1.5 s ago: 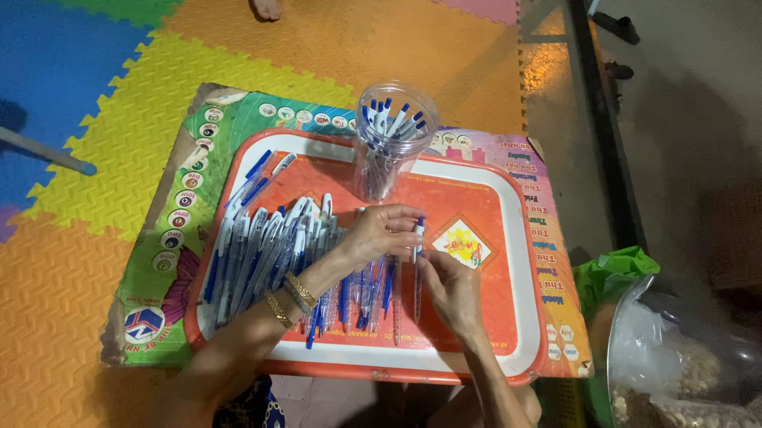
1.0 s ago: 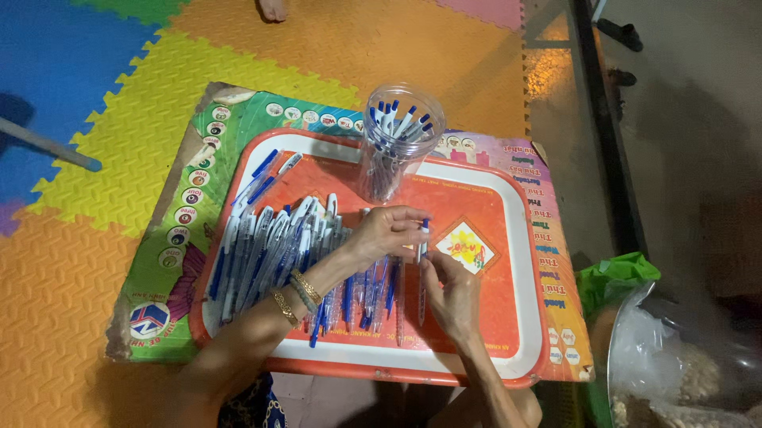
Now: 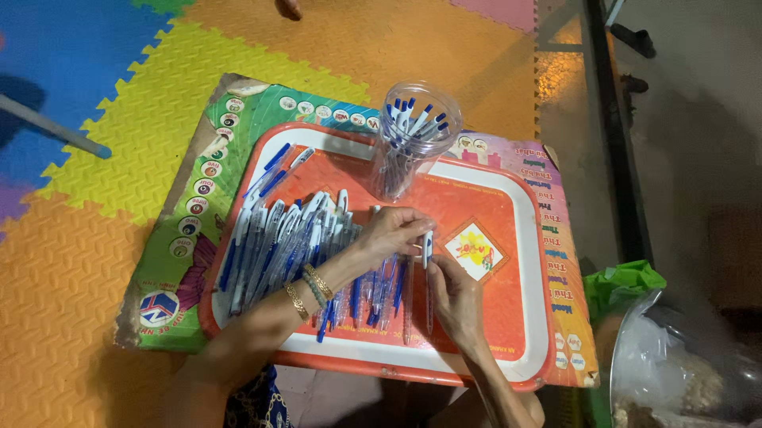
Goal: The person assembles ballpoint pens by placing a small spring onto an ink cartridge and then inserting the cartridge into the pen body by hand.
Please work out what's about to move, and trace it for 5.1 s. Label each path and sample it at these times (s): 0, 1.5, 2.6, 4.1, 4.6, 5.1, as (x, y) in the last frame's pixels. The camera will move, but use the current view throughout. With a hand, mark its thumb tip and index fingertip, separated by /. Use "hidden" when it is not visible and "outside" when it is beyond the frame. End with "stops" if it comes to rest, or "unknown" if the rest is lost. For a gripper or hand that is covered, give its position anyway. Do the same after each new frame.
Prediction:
left hand: (435, 222)/(437, 223) (440, 226)/(443, 230) (435, 228)/(439, 232) (435, 228)/(435, 236) (434, 226)/(436, 227) (440, 221)/(442, 238)

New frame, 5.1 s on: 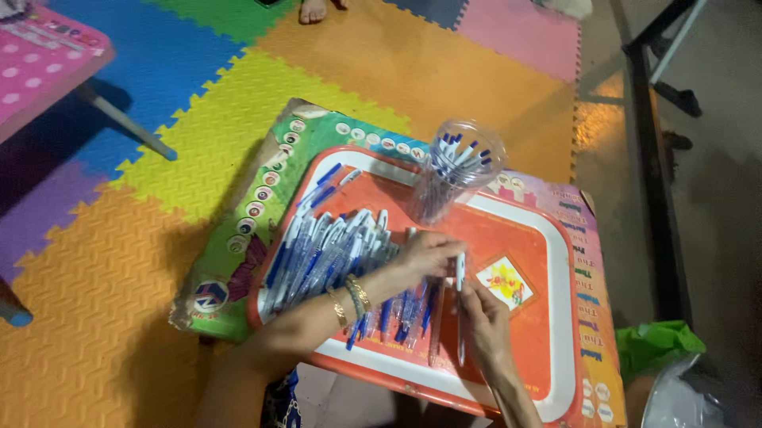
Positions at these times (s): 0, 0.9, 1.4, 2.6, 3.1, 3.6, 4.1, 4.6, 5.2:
clear pen body with white clip: (461, 302) (449, 298) (448, 299) (443, 303) (443, 303) (445, 301) (448, 302) (448, 300) (444, 288)
left hand: (468, 247)/(469, 263) (465, 247)/(469, 250) (465, 250)/(469, 250) (467, 254)/(467, 253) (467, 255)/(466, 254) (464, 252)/(465, 252) (464, 252)/(467, 254) (468, 252)/(473, 252) (464, 241)/(464, 239)
right hand: (465, 285)/(449, 296) (455, 290)/(450, 285) (454, 292)/(447, 286) (452, 292)/(446, 291) (452, 292)/(446, 290) (450, 290)/(446, 287) (454, 296)/(448, 292) (454, 293)/(450, 288) (451, 280)/(445, 275)

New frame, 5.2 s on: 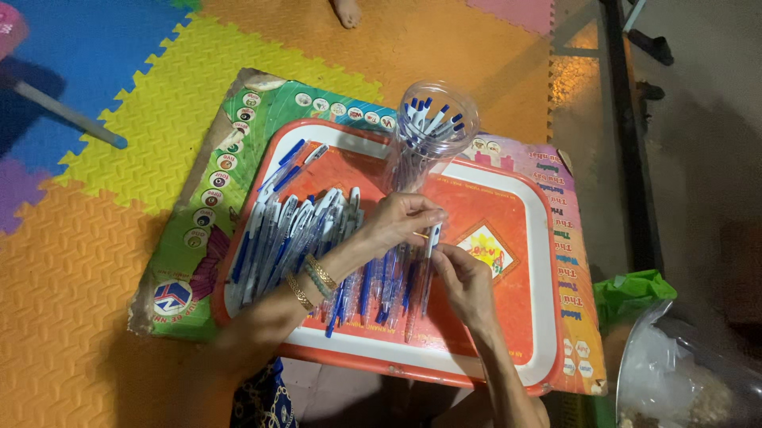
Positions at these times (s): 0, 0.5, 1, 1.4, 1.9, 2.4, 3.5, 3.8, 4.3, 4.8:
clear pen body with white clip: (427, 264) (425, 271) (427, 276) (429, 277) (430, 276) (436, 264) (471, 255) (446, 268) (435, 274) (438, 275)
blue pen plunger: hidden hidden hidden hidden hidden (447, 215) (489, 205) (450, 214) (450, 227) (455, 232)
left hand: (445, 214)/(446, 211) (448, 218)/(449, 218) (449, 221)/(453, 206) (447, 220)/(448, 212) (446, 217)/(448, 212) (453, 229)/(455, 203) (423, 298)/(411, 290) (448, 222)/(450, 208) (447, 235)/(455, 225) (451, 242)/(459, 227)
right hand: (434, 256)/(427, 250) (433, 257)/(427, 257) (434, 256)/(425, 260) (437, 257)/(428, 258) (440, 255)/(430, 256) (445, 255)/(437, 251) (478, 250)/(468, 249) (453, 265)/(441, 261) (439, 266)/(430, 263) (439, 269)/(433, 268)

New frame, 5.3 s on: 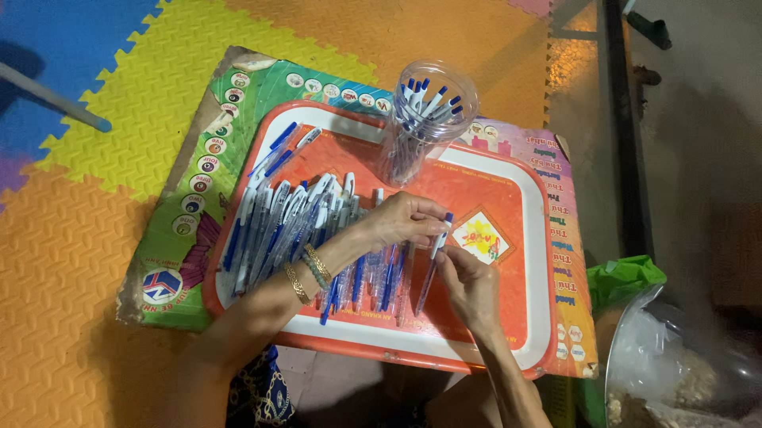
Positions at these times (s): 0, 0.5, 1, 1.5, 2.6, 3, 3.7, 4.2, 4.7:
clear pen body with white clip: (433, 263) (438, 263) (437, 265) (434, 266) (430, 265) (426, 270) (482, 284) (489, 308) (499, 319)
blue pen plunger: (449, 219) hidden hidden hidden hidden hidden (424, 234) (430, 253) (420, 220)
thin ink cartridge: hidden hidden hidden hidden hidden hidden hidden (456, 249) (437, 233)
left hand: (447, 229)/(454, 216) (452, 211)/(453, 209) (449, 215)/(449, 211) (446, 215)/(448, 213) (441, 210)/(445, 211) (439, 210)/(441, 224) (439, 213)/(442, 212) (454, 231)/(450, 236) (433, 197)/(432, 196)
right hand: (440, 257)/(434, 254) (443, 255)/(437, 249) (441, 256)/(439, 251) (441, 254)/(435, 252) (434, 250)/(419, 254) (429, 258)/(417, 269) (481, 278)/(476, 283) (477, 291)/(476, 291) (490, 306)/(486, 300)

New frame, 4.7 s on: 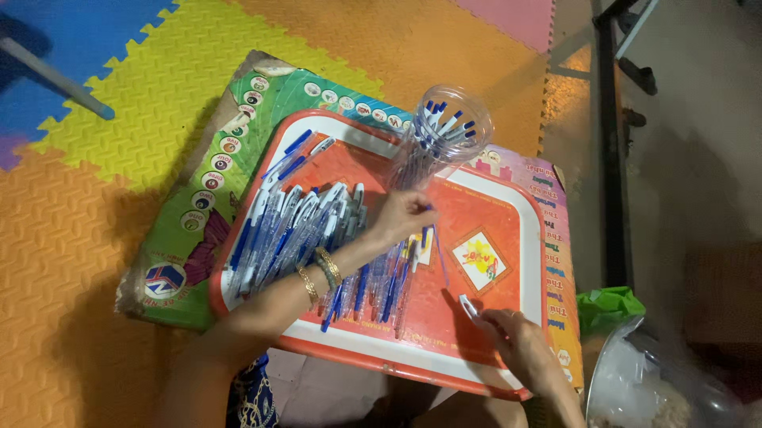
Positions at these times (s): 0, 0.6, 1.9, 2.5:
clear pen body with white clip: (492, 340) (509, 318) (477, 302) (477, 302)
thin ink cartridge: (439, 251) (461, 296) hidden hidden
left hand: (438, 216)/(437, 215) (427, 261)/(429, 269) (423, 278)/(423, 296) (436, 299)/(428, 296)
right hand: (485, 326)/(480, 320) (483, 295)/(479, 305) (438, 308)/(434, 302) (439, 325)/(439, 306)

